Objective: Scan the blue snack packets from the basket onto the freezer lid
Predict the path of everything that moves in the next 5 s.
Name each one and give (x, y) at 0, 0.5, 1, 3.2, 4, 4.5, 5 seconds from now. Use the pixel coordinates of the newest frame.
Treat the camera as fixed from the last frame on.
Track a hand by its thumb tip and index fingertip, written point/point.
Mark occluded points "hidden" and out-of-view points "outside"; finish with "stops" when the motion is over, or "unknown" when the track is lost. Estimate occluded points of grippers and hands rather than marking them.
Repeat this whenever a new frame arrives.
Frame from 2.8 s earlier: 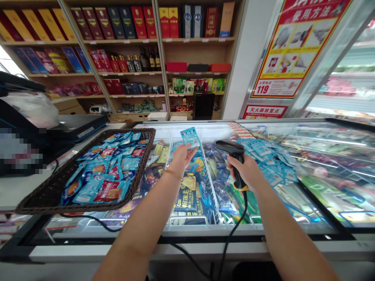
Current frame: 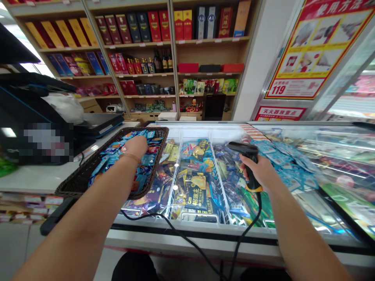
black and yellow barcode scanner: (248, 157) (251, 158) (243, 161) (311, 159) (237, 155) (239, 157) (241, 157)
blue snack packet: hidden (190, 124) (200, 147) hidden hidden hidden hidden
blue snack packet: hidden hidden hidden hidden hidden (153, 129) (201, 140)
left hand: (149, 141)/(141, 141) (184, 122)/(183, 126) (203, 148)/(198, 146) (236, 139)/(238, 136) (154, 155)/(154, 152) (147, 128)/(149, 130) (197, 141)/(198, 143)
right hand: (238, 156)/(244, 162) (241, 158)/(244, 161) (234, 163)/(240, 168) (295, 155)/(297, 160) (227, 154)/(233, 159) (229, 156)/(235, 161) (230, 156)/(236, 163)

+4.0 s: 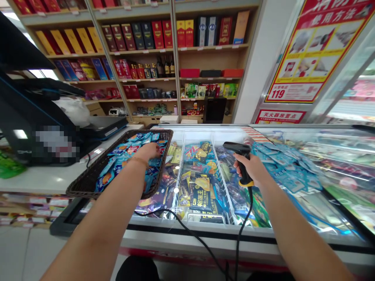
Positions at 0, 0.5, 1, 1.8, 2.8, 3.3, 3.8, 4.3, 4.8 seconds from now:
black and yellow barcode scanner: (241, 156) (244, 158) (245, 157) (235, 162) (282, 148) (258, 155) (254, 156) (253, 157) (245, 159)
blue snack packet: hidden (159, 131) (205, 142) (204, 147) hidden hidden hidden hidden hidden
blue snack packet: hidden hidden hidden hidden hidden hidden hidden (179, 124) (208, 145)
left hand: (158, 156)/(159, 153) (153, 130)/(154, 132) (201, 143)/(202, 145) (200, 148)/(201, 150) (252, 138)/(250, 137) (166, 138)/(164, 136) (156, 164)/(153, 156) (183, 124)/(180, 123) (208, 143)/(207, 143)
right hand: (231, 155)/(237, 160) (234, 156)/(240, 162) (235, 157)/(241, 164) (228, 164)/(233, 171) (271, 148)/(272, 153) (247, 154)/(251, 160) (243, 156)/(248, 161) (244, 156)/(245, 160) (236, 160)/(241, 165)

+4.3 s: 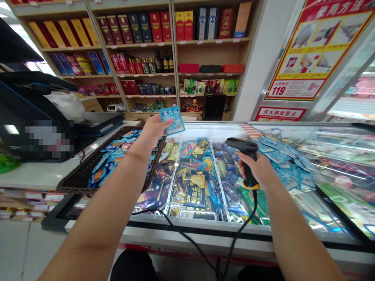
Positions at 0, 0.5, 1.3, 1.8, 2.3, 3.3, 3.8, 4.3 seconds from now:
black and yellow barcode scanner: (247, 155) (239, 156) (244, 157) (333, 162) (275, 155) (231, 157) (232, 156) (238, 156)
blue snack packet: (172, 120) (204, 142) (208, 141) (275, 143) hidden hidden hidden hidden
blue snack packet: hidden hidden hidden hidden hidden hidden (154, 134) (202, 137)
left hand: (176, 120)/(174, 120) (203, 140)/(202, 140) (208, 140)/(207, 140) (272, 143)/(270, 139) unknown
right hand: (237, 153)/(239, 157) (230, 157)/(235, 163) (235, 157)/(240, 162) (314, 160)/(321, 170) (262, 153)/(268, 160) (221, 157)/(226, 159) (222, 156)/(227, 159) (227, 154)/(233, 159)

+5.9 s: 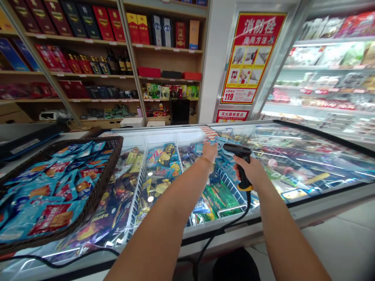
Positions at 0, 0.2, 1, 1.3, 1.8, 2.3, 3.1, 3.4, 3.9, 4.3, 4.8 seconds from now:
black and yellow barcode scanner: (241, 158) (232, 159) (186, 165) (189, 164) (189, 163) (191, 163) (184, 165) (192, 164) (258, 160) (224, 159) (182, 162)
blue snack packet: hidden hidden hidden hidden (117, 130) (156, 150) (156, 152) (168, 151) (225, 145) hidden hidden
right hand: (232, 157)/(237, 163) (223, 158)/(228, 163) (178, 165)/(184, 169) (180, 165)/(186, 168) (180, 164)/(187, 168) (182, 164)/(187, 168) (177, 170)/(182, 174) (184, 166)/(190, 170) (249, 159)/(253, 166) (215, 158)/(220, 164) (174, 162)/(181, 167)

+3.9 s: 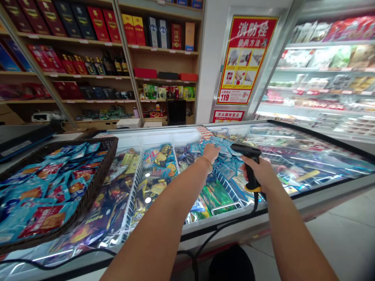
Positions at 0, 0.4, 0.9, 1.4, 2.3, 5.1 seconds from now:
black and yellow barcode scanner: (249, 158) (216, 158) (176, 162) (185, 161) (186, 159) (184, 166)
left hand: (223, 148)/(220, 147) (177, 145)/(177, 141) (103, 171)/(101, 167) unknown
right hand: (240, 158)/(244, 165) (207, 158)/(213, 164) (167, 162)/(175, 167) (175, 162)/(182, 166) (178, 161)/(185, 165) (175, 167)/(182, 171)

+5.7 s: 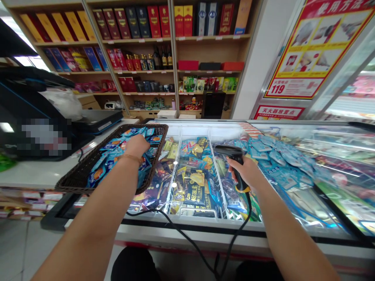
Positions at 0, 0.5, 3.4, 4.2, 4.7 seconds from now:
blue snack packet: hidden hidden hidden (199, 136) (199, 149)
left hand: (147, 145)/(145, 143) (160, 118)/(159, 118) (152, 147)/(148, 145) (192, 131)/(193, 129) (192, 145)/(195, 143)
right hand: (225, 159)/(230, 164) (225, 159)/(231, 163) (230, 155)/(235, 162) (229, 158)/(234, 162) (221, 167)/(227, 171)

